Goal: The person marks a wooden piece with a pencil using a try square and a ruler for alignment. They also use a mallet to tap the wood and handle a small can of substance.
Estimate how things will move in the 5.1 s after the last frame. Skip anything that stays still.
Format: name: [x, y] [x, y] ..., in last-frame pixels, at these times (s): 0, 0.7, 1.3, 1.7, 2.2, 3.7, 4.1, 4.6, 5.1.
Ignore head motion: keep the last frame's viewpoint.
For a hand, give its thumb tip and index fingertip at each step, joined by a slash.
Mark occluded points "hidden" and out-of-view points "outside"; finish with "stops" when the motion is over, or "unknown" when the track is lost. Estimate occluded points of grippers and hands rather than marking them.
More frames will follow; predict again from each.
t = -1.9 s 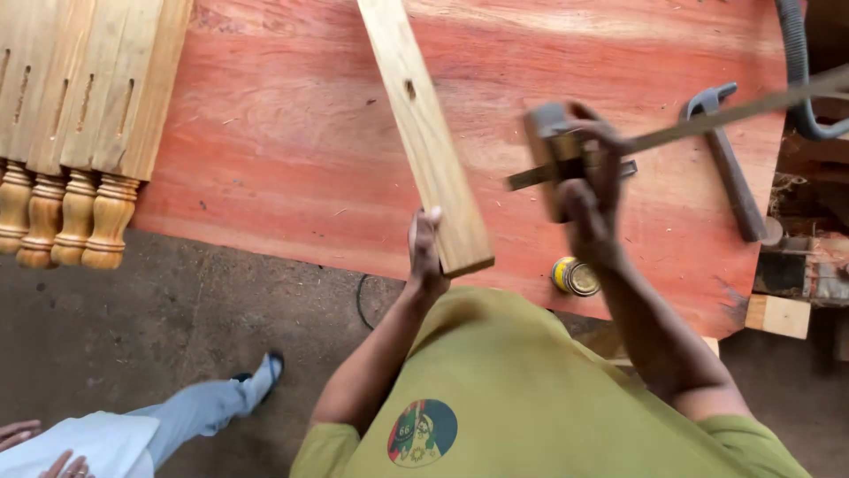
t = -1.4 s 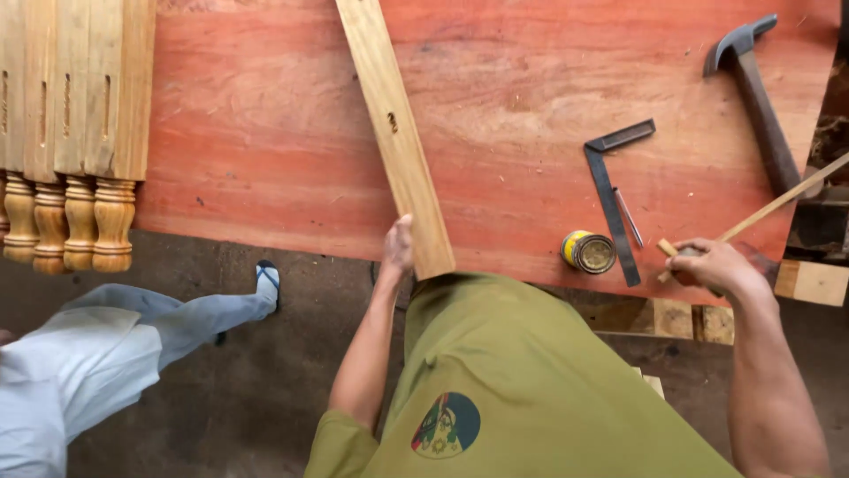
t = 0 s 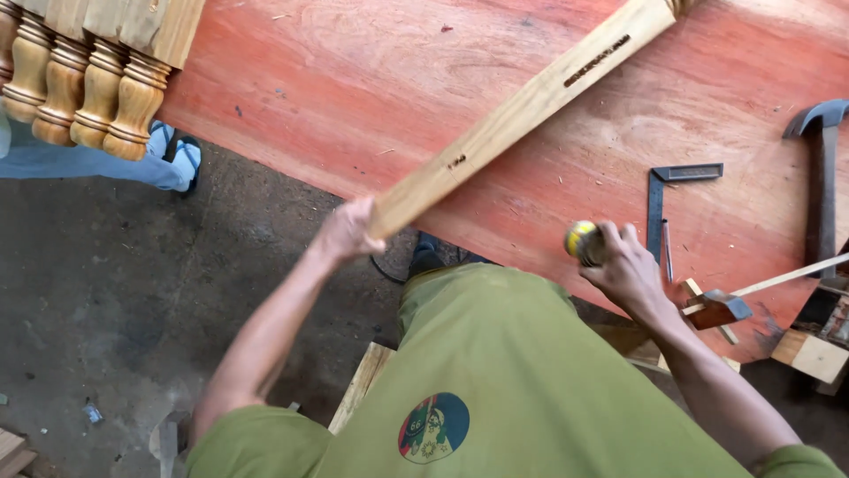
small yellow-labelled can: [585, 243] [474, 247] [429, 222] [491, 181] [420, 208] [416, 205] stops
thin silver pencil: [667, 251] hidden hidden [515, 197] [437, 186] hidden hidden hidden hidden
left hand: [383, 245]/[375, 210] [482, 253]/[466, 236] [439, 230]/[419, 205] [474, 229]/[439, 164] [371, 235]/[341, 228] [422, 216]/[404, 198] [422, 211]/[404, 195] [421, 209]/[402, 199] [418, 205]/[401, 200]
right hand: [580, 268]/[600, 228] [665, 235]/[674, 232] [555, 198]/[554, 190] [506, 190]/[502, 193] [430, 215]/[425, 204] [422, 208]/[419, 200] stops

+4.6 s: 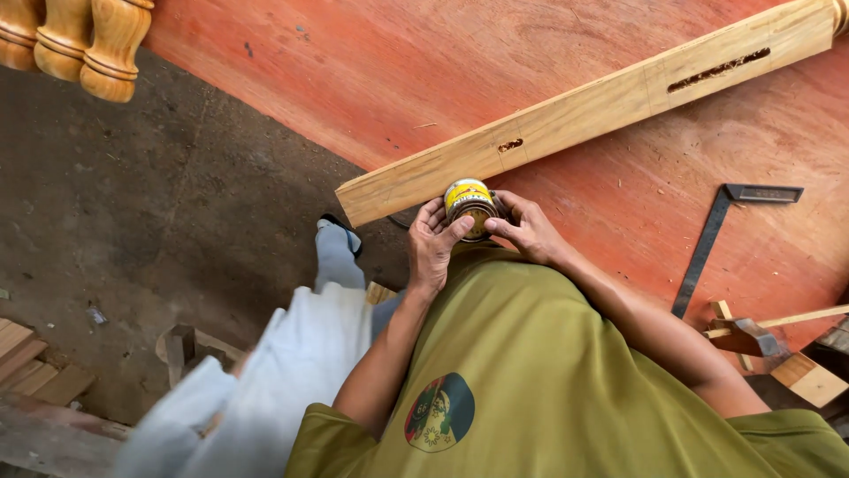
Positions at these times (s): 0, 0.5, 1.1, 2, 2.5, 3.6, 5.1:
right hand: [485, 219]/[478, 201] [482, 216]/[478, 204] [481, 214]/[477, 205] [478, 223]/[477, 199] [483, 228]/[481, 197] [490, 169]/[480, 169] [478, 178]/[470, 174]

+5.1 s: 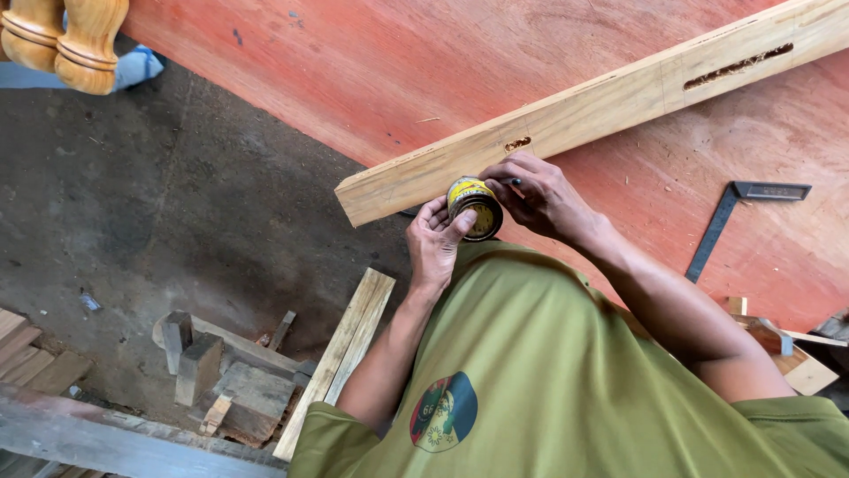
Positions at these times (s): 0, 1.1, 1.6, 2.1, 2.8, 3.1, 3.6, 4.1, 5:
wooden table leg with mortises: [641, 96] [641, 96] [641, 96] [641, 96] [641, 96] [641, 96] [641, 96] [653, 79] [635, 129]
small yellow-labelled can: [474, 208] [474, 209] [474, 208] [474, 208] [499, 227] [542, 223] [669, 249] [678, 249] [678, 249]
thin silver pencil: [504, 182] [502, 180] [505, 183] [517, 185] [549, 208] [601, 221] [680, 241] [752, 260] [696, 270]
left hand: [475, 214]/[452, 195] [476, 212]/[452, 196] [475, 213]/[450, 195] [475, 212]/[451, 196] [502, 238]/[477, 212] [550, 239]/[520, 208] [437, 233]/[427, 236] [392, 226]/[372, 173] [360, 239]/[332, 198]
right hand: [487, 183]/[479, 178] [484, 181]/[477, 178] [488, 183]/[482, 181] [501, 184]/[495, 184] [547, 210]/[542, 210] [534, 264]/[550, 208] [656, 273]/[702, 251] [742, 270]/[751, 252] [658, 176]/[651, 134]

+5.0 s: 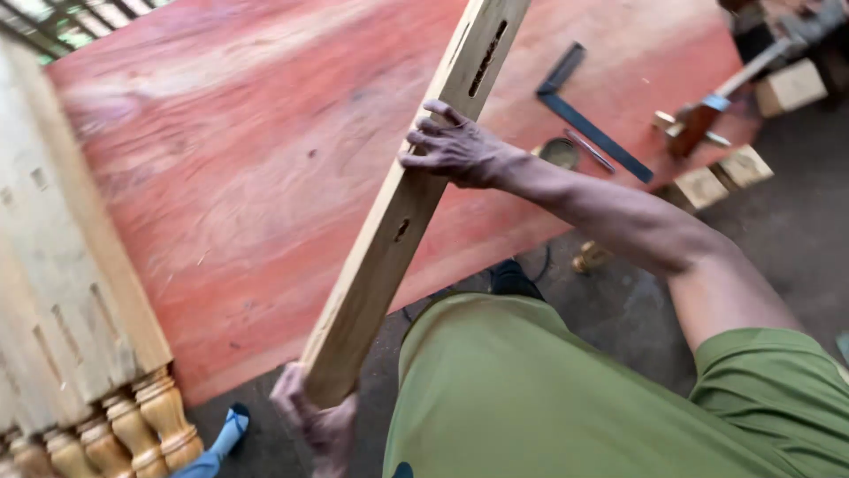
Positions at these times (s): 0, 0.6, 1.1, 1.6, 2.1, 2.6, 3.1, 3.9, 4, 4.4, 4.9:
wooden table leg with mortises: [435, 153] [798, 291] outside [791, 162] [784, 153] hidden hidden hidden hidden [782, 146] [782, 146]
wooden table leg with mortises: [93, 239] [93, 239] [93, 239] [93, 239] [93, 239] [93, 239] [89, 263] [126, 225] [136, 227] [303, 290] [367, 292]
left hand: [356, 372]/[301, 365] [631, 218]/[617, 142] outside [664, 240]/[645, 230] [497, 322]/[484, 317] [359, 340]/[352, 343] [198, 386]/[150, 402] [185, 219]/[105, 235] [182, 225]/[117, 235] [338, 311]/[288, 302] [412, 257]/[333, 265]
right hand: [448, 162]/[405, 159] [768, 320]/[806, 277] outside [783, 191]/[798, 161] [680, 139]/[702, 94] unknown

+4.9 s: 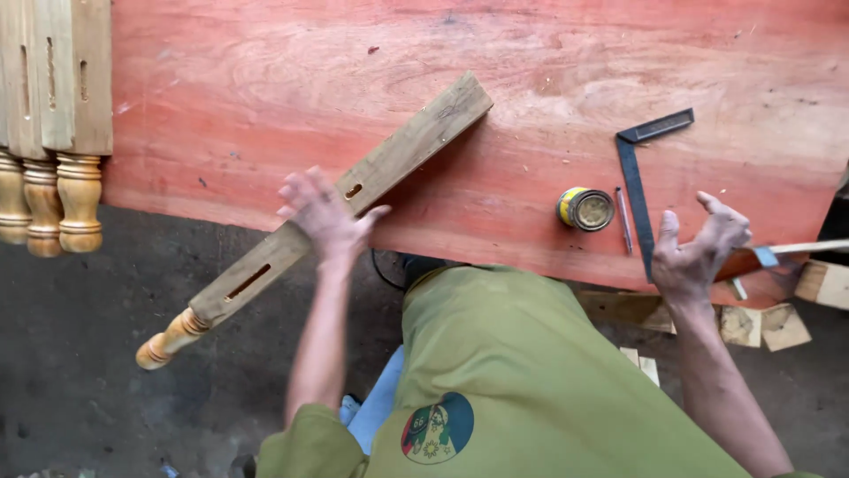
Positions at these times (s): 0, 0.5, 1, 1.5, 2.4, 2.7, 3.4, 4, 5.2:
thin silver pencil: [624, 219] [624, 219] [622, 197] [650, 172] [518, 185] [458, 144] [433, 152] [432, 155] [459, 175]
wooden table leg with mortises: [325, 216] [333, 210] [332, 204] [346, 183] [344, 190] stops
metal try square: [631, 179] [631, 179] [631, 179] [629, 167] [427, 220] [365, 197] [341, 200] stops
left hand: [391, 208]/[313, 170] [526, 146]/[506, 92] [360, 226]/[321, 186] [417, 140]/[385, 117] [428, 226]/[420, 211] [382, 198]/[386, 180] [359, 194]/[361, 178] stops
right hand: [667, 214]/[698, 194] [675, 209]/[701, 186] [615, 215]/[630, 209] [627, 184]/[646, 183] [511, 205]/[518, 207] [442, 162]/[447, 162] [426, 157]/[428, 150] [426, 158]/[425, 154] [436, 166]/[436, 167]

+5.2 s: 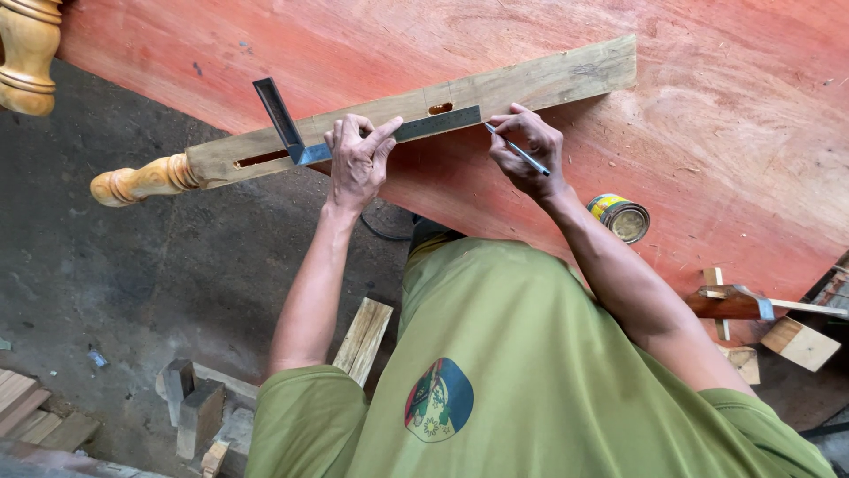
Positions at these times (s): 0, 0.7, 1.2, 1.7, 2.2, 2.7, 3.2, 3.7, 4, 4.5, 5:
thin silver pencil: [519, 150] [515, 148] [507, 212] [506, 183] [543, 192] [526, 168] [515, 157] [510, 155] [509, 155] hidden hidden
metal try square: [369, 138] [368, 136] [397, 171] [465, 103] [472, 125] [474, 127] [476, 127] [476, 125] [475, 124] [483, 127] [582, 86]
left hand: [391, 139]/[400, 121] [392, 138]/[399, 121] [429, 169]/[442, 160] [436, 67]/[428, 54] [448, 83]/[439, 52] [451, 87]/[442, 60] [451, 86]/[441, 58] [452, 85]/[443, 62] [451, 83]/[443, 61] [453, 79]/[444, 62] [441, 156]/[404, 75]
right hand: [494, 132]/[497, 133] [494, 130]/[494, 133] [513, 173]/[508, 160] [492, 183]/[485, 197] [526, 187]/[526, 186] [527, 173]/[522, 168] [520, 173]/[516, 153] [513, 167]/[509, 149] [510, 165]/[506, 149] [507, 162]/[512, 158] [570, 140]/[547, 156]

